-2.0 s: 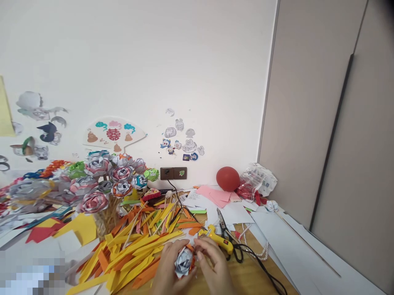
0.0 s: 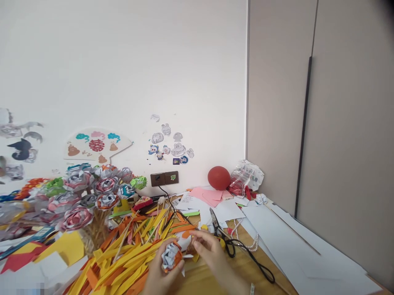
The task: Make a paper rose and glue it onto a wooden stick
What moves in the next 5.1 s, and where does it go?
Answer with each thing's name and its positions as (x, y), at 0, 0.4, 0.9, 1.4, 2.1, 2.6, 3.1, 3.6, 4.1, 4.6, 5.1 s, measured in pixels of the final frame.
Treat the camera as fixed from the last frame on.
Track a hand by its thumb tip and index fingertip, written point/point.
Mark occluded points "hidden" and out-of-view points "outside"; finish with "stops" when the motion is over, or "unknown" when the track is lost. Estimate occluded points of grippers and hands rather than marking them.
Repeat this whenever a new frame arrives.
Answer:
white and orange paper rose: (172, 255) (173, 254) (180, 256) (188, 272) (186, 287) (186, 289) (184, 292) (182, 258) (182, 265) (181, 265) (183, 269)
left hand: (179, 258)/(174, 241) (173, 256)/(175, 244) (185, 261)/(178, 244) (184, 254)/(186, 254) (188, 269)/(182, 270) (190, 268)/(180, 274) (189, 270)/(182, 275) (184, 278)/(186, 241) (184, 278)/(190, 253) stops
right hand: (193, 244)/(189, 233) (182, 263)/(185, 259) (189, 244)/(189, 243) (188, 256)/(185, 248) (185, 269)/(188, 264) (188, 271)/(189, 268) (188, 274)/(188, 271) (189, 247)/(196, 248) (187, 249)/(193, 246) (188, 249)/(189, 244) (191, 252)/(187, 242)

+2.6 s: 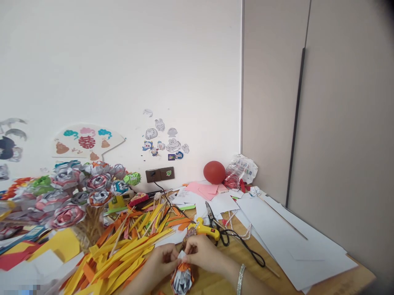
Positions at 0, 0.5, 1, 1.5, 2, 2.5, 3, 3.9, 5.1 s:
white and orange paper rose: (182, 277) (180, 280) (178, 249) (178, 256) (177, 255) (179, 259) (179, 257) (171, 250) (176, 257)
left hand: (185, 258)/(176, 264) (184, 260)/(178, 265) (180, 268)/(182, 233) (180, 267)/(186, 244) (179, 264)/(184, 243) (181, 265)/(186, 244) (179, 265)/(184, 243) (177, 252)/(174, 237) (184, 262)/(180, 244)
right hand: (183, 260)/(185, 258) (184, 263)/(184, 261) (185, 238)/(191, 239) (182, 240)/(188, 238) (184, 240)/(184, 236) (187, 243)/(183, 234) (186, 243)/(184, 249) (191, 236)/(185, 233) (186, 242)/(188, 242)

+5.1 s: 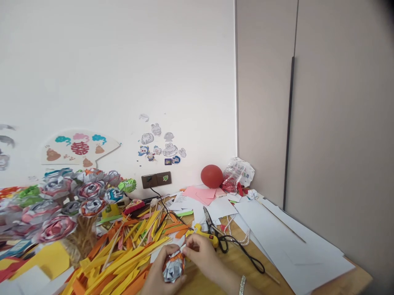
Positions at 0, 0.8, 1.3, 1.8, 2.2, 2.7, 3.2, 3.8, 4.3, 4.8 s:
white and orange paper rose: (174, 268) (175, 270) (177, 270) (176, 270) (178, 270) (180, 273) (177, 269) (174, 267) (171, 265) (165, 257)
left hand: (182, 273)/(178, 254) (179, 273)/(185, 249) (182, 276)/(185, 255) (182, 274)/(184, 253) (182, 277)/(186, 256) (184, 279)/(188, 255) (182, 274)/(185, 256) (179, 269)/(181, 252) (179, 265)/(178, 251) (174, 258)/(172, 248)
right hand: (184, 252)/(186, 252) (185, 257)/(185, 251) (186, 257)/(184, 254) (186, 258)/(184, 253) (186, 258)/(184, 257) (187, 257)/(185, 259) (187, 257)/(182, 258) (184, 259)/(176, 257) (181, 262)/(173, 258) (202, 222)/(202, 231)

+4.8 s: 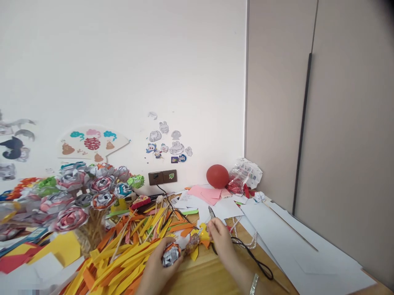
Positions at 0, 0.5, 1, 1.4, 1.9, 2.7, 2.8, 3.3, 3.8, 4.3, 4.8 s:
yellow hot glue gun: (203, 237) (203, 237) (202, 237) (210, 221) (202, 231) (198, 233) (197, 233) (196, 233) (195, 232) (195, 233) (204, 226)
left hand: (180, 257)/(177, 246) (179, 255)/(175, 243) (178, 255)/(173, 241) (175, 251)/(170, 236) (179, 254)/(171, 240) (179, 258)/(172, 240) (179, 257)/(173, 237) (178, 258)/(176, 238) stops
right hand: (208, 222)/(208, 232) (218, 218)/(218, 216) (205, 243)/(205, 229) (213, 226)/(215, 209) (206, 235)/(209, 214) (206, 236)/(206, 219) (207, 237)/(204, 220) (210, 241)/(202, 223) (210, 242)/(201, 224) (210, 239)/(201, 225) (212, 229)/(211, 211)

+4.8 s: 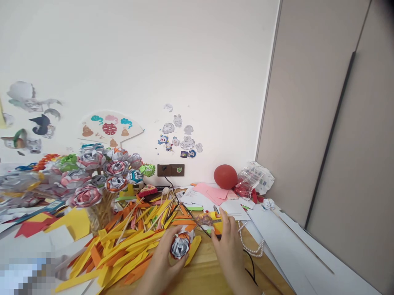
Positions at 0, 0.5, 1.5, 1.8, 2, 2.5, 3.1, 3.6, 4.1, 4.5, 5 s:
white and orange paper rose: (180, 245) (180, 249) (174, 242) (173, 241) (173, 242) (173, 242) (172, 241) (173, 245) (178, 252) (180, 255) (183, 249)
yellow hot glue gun: (215, 223) (221, 220) (209, 228) (207, 230) (207, 230) (207, 231) (206, 233) (218, 220) (230, 225) stops
left hand: (182, 251)/(182, 230) (183, 254)/(183, 239) (180, 244)/(175, 231) (179, 243)/(174, 230) (179, 244)/(174, 230) (178, 246)/(171, 229) (176, 244)/(170, 230) (178, 250)/(172, 231) (180, 256)/(178, 236) (179, 258)/(182, 234) (188, 255)/(184, 231)
right hand: (219, 228)/(220, 209) (221, 230)/(227, 208) (210, 233)/(217, 219) (213, 236)/(214, 223) (214, 236)/(213, 224) (216, 239)/(211, 227) (217, 239)/(208, 234) (223, 230)/(224, 207) (199, 241)/(190, 235) (200, 252)/(187, 241) (185, 269)/(186, 240)

